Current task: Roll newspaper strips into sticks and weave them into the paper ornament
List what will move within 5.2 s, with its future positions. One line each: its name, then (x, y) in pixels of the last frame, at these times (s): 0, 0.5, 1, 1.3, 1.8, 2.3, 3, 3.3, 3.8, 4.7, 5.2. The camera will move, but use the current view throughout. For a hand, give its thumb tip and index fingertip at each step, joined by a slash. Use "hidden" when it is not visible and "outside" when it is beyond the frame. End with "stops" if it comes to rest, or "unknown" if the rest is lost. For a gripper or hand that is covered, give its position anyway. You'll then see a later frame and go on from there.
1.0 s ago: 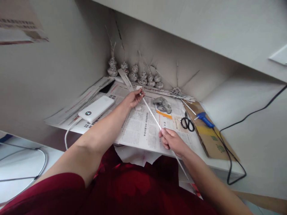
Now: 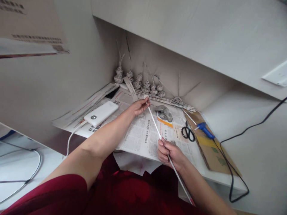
rolled newspaper stick: (162, 142) (161, 129) (162, 127) (166, 141) (159, 125) (165, 140) (167, 142) (166, 139) (167, 144) (165, 139) (164, 140)
right hand: (163, 137)/(162, 145) (161, 130)/(162, 136) (159, 130)/(161, 133) (161, 127)/(161, 135) (159, 125)/(158, 128) (160, 124)/(160, 131) (159, 124)/(158, 130) (160, 124)/(160, 130) (158, 122)/(157, 128) (158, 120)/(157, 125) (158, 121)/(157, 127)

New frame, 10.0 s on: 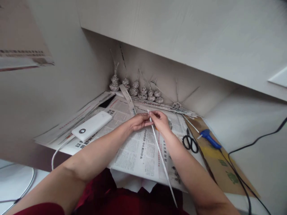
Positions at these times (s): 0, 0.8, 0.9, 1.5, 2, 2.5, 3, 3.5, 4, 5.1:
rolled newspaper stick: (160, 152) (161, 155) (161, 155) (161, 154) (163, 158) (164, 157) stops
blue hot glue gun: (208, 137) (208, 137) (208, 137) (208, 137) (206, 134) (186, 131) (173, 131) (173, 132) (173, 132) (204, 137)
left hand: (150, 116)/(153, 115) (152, 119)/(153, 116) (152, 118)/(153, 116) (152, 117)/(152, 116) (154, 118)/(153, 116) (158, 122)/(157, 119) (159, 124)/(158, 120) (159, 124)/(158, 120) (159, 123)/(159, 119) (159, 124)/(159, 122)

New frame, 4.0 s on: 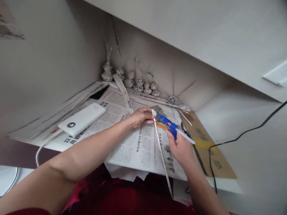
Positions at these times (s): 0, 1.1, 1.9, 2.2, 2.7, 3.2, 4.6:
rolled newspaper stick: (161, 151) (162, 152) (167, 152) (167, 153) (167, 153) (165, 153) (170, 153)
blue hot glue gun: (170, 126) (197, 130) (199, 132) stops
left hand: (156, 117)/(156, 113) (156, 117)/(156, 116) (155, 117)/(156, 115) (155, 117)/(154, 115) (155, 116)/(155, 114) (154, 114)/(153, 113) (144, 100)/(147, 100)
right hand: (169, 132)/(169, 129) (200, 134)/(202, 129) (161, 132)/(159, 138) (160, 133)/(158, 137) (161, 133)/(157, 138) (160, 133)/(157, 139) (176, 158)/(171, 167)

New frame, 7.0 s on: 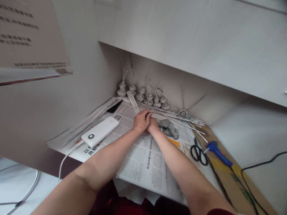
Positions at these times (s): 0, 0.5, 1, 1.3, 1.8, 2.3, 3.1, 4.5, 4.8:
flat newspaper strip: (134, 104) (148, 125) (144, 151) (144, 149) (152, 154) (153, 158) (153, 159) (156, 158) (154, 155)
left hand: (150, 114)/(152, 113) (143, 111)/(144, 107) (147, 121)/(144, 111) (147, 120)/(145, 112) (152, 118)/(151, 112) (154, 121)/(151, 123) (165, 132)/(159, 138) (168, 137)/(164, 134) (163, 125)/(161, 128)
right hand: (144, 121)/(143, 122) (149, 128)/(152, 130) (176, 126)/(174, 130) (182, 120)/(180, 119) (150, 136)/(155, 132) (151, 138)/(156, 136) (161, 132)/(163, 134) (171, 128)/(169, 131) (173, 126)/(172, 130)

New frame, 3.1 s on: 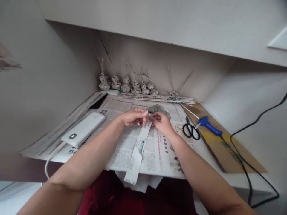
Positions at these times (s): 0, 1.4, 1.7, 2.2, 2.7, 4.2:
flat newspaper strip: (141, 145) (145, 143) (144, 140) (145, 123) (145, 124) (146, 136)
flat newspaper strip: hidden hidden (152, 118) (201, 127) (177, 182) hidden
left hand: (150, 115)/(145, 123) (156, 120)/(153, 118) (150, 110)/(149, 114) (139, 105)/(139, 105) (134, 101)/(136, 102) (143, 105)/(145, 107)
right hand: (149, 117)/(152, 118) (159, 110)/(158, 115) (160, 108)/(160, 113) (193, 116)/(184, 121) (213, 149)/(190, 166) (154, 115)/(152, 120)

